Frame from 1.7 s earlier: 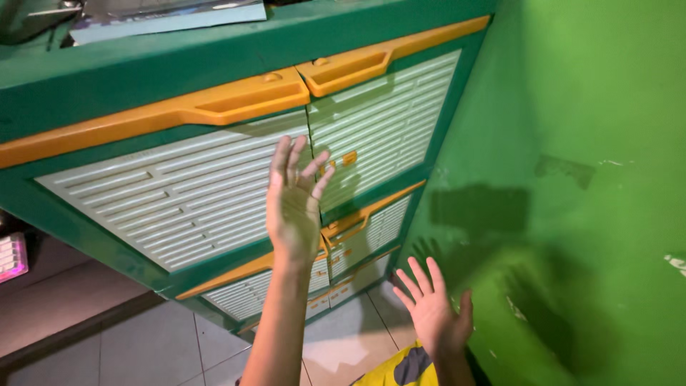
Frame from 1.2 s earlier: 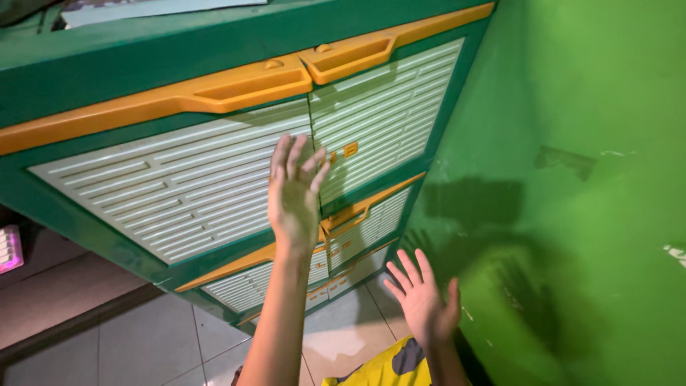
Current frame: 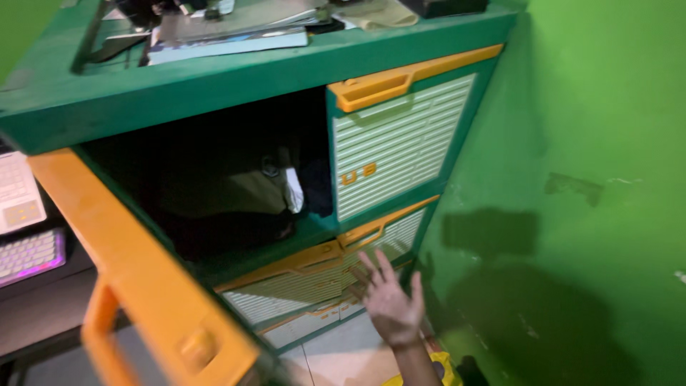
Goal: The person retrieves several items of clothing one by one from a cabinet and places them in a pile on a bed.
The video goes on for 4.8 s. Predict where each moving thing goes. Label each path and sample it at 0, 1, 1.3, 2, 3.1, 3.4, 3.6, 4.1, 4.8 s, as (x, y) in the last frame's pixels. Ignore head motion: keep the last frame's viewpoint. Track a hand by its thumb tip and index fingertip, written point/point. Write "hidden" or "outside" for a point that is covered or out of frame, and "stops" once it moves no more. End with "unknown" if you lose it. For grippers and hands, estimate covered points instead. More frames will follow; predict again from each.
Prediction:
green cabinet door with orange handle: (161, 295) (74, 332) (74, 332) (64, 344) outside stops
green cabinet door with orange handle: (402, 145) (421, 151) (441, 169) (520, 167) stops
left hand: (241, 325)/(274, 270) (223, 302)/(247, 266) (206, 328)/(229, 284) (153, 371)/(166, 328) (204, 327)/(223, 298) (216, 302)/(220, 278) (214, 294)/(220, 273) (210, 286)/(215, 274) (212, 233)/(213, 232)
right hand: (420, 269)/(375, 249) (386, 245)/(342, 217) (419, 272)/(373, 242) (488, 306)/(446, 259) (347, 266)/(309, 258) (319, 252)/(283, 251) (307, 249)/(274, 249) (297, 238)/(266, 241) (287, 242)/(269, 242)

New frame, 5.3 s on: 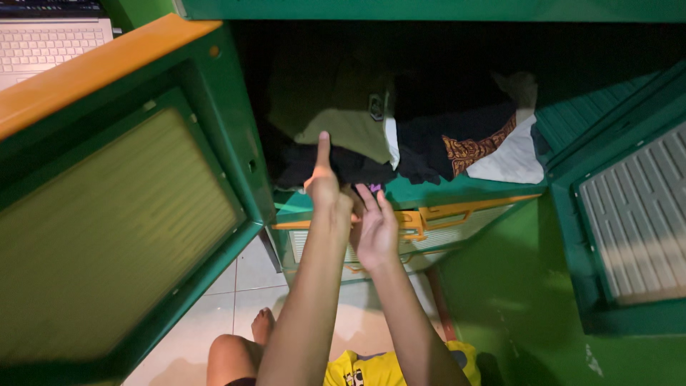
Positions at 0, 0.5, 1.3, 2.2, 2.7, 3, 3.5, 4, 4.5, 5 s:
olive green polo shirt: (330, 113) (330, 113) (330, 113) (330, 113) (330, 113) (330, 113) (330, 123) (331, 137) (343, 205) (348, 212)
left hand: (323, 134)/(337, 156) (310, 175)/(311, 175) (313, 170)/(314, 171) (310, 152)/(318, 161) (310, 166)/(307, 161) (315, 166)/(317, 161) (332, 157)/(338, 163) (335, 173)/(341, 189) (353, 282)/(357, 299) (310, 268)/(296, 250)
right hand: (382, 190)/(354, 182) (386, 196)/(361, 189) (387, 199)/(365, 192) (413, 205)/(372, 188) (381, 160)/(363, 163) (372, 156)/(368, 161) (377, 177)/(375, 187) (403, 193)/(378, 182) (389, 208)/(363, 198) (444, 197)/(398, 184)

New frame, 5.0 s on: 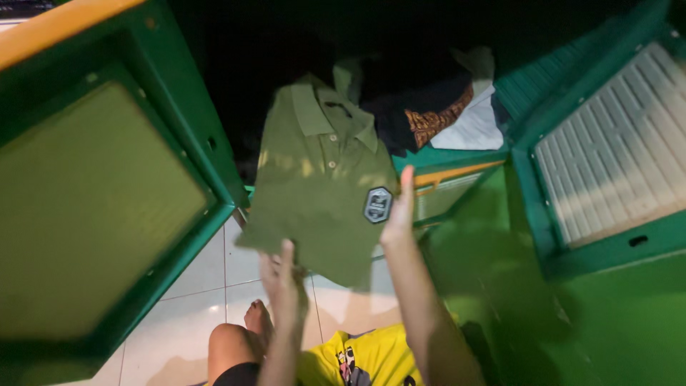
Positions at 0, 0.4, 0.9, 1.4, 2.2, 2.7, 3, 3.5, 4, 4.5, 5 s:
olive green polo shirt: (319, 188) (311, 200) (366, 285) outside outside outside stops
left hand: (287, 244)/(273, 230) (265, 256)/(252, 237) (307, 298)/(303, 276) outside outside outside outside outside (246, 274)/(261, 242) (257, 253)/(261, 230) (255, 226)/(265, 227)
right hand: (411, 168)/(367, 160) (384, 159)/(368, 161) (451, 265)/(445, 251) outside outside outside outside outside (351, 259)/(332, 241) (304, 215)/(306, 216) (299, 215)/(308, 214)

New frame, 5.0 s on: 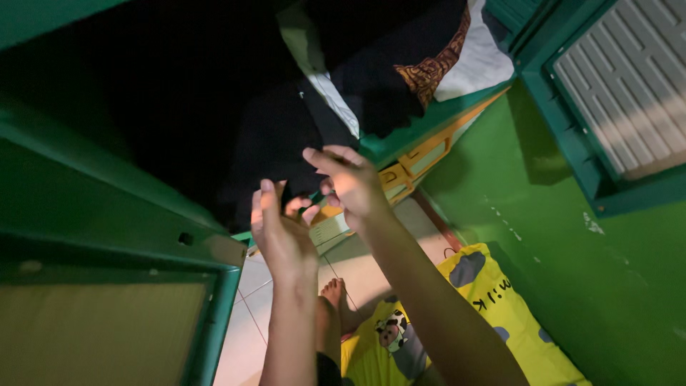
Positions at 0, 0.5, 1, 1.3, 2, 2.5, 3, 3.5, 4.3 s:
black folded shirt with pale neck label: (279, 137) (282, 143) (300, 230) (361, 327) outside stops
black T-shirt with red and white graphic: hidden hidden hidden hidden hidden hidden (261, 109) (261, 109) (323, 245)
left hand: (265, 184)/(274, 183) (263, 185)/(260, 169) (319, 306)/(313, 278) (342, 355)/(341, 329) outside/(428, 385) (400, 314)/(407, 291) (272, 205)/(272, 178) (274, 194)/(282, 181) (312, 358)/(327, 329)
right hand: (310, 155)/(318, 153) (333, 177)/(344, 172) (408, 206)/(360, 197) (464, 313)/(432, 295) outside (492, 344)/(461, 316) (341, 159)/(322, 161) (320, 156)/(328, 171) (384, 175)/(369, 163)

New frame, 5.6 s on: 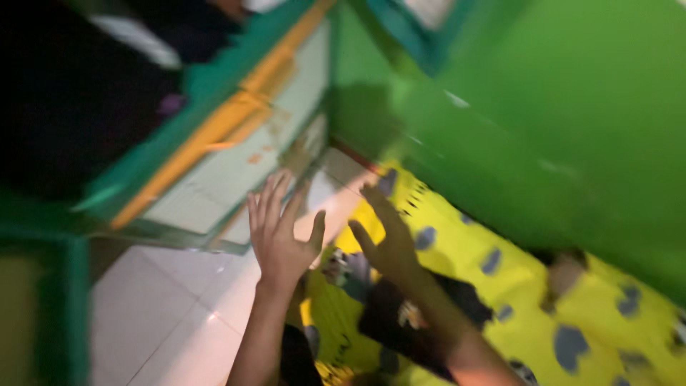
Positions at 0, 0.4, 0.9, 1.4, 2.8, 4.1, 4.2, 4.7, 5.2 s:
plain dark folded T-shirt: (91, 113) (91, 113) (91, 113) (91, 113) (188, 161) (411, 323) (409, 318) (409, 318) hidden
left hand: (319, 212)/(306, 184) (176, 130)/(133, 78) (140, 133)/(122, 80) (176, 134)/(161, 79) (234, 255)/(254, 205) (382, 344)/(401, 312) (400, 320)/(407, 283) (305, 215)/(276, 173) (156, 138)/(90, 104)
right hand: (354, 223)/(366, 192) (183, 113)/(145, 73) (166, 99)/(131, 78) (209, 103)/(184, 76) (244, 54)/(216, 76) (436, 357)/(455, 351) (433, 328)/(457, 314) (325, 213)/(338, 169) (139, 107)/(112, 66)

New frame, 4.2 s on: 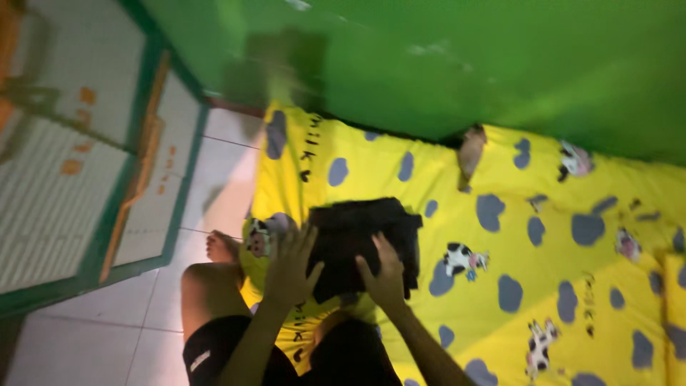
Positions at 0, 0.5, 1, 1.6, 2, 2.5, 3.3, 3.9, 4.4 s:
white folded T-shirt: outside outside outside outside outside outside (349, 258) (341, 255) (341, 255)
left hand: (324, 267)/(317, 230) (128, 226)/(46, 195) outside outside outside outside/(40, 275) (289, 279)/(293, 275) (252, 241)/(235, 222) outside
right hand: (359, 259)/(375, 235) (157, 212)/(136, 155) outside outside outside outside (373, 270)/(376, 254) (291, 234)/(279, 226) outside

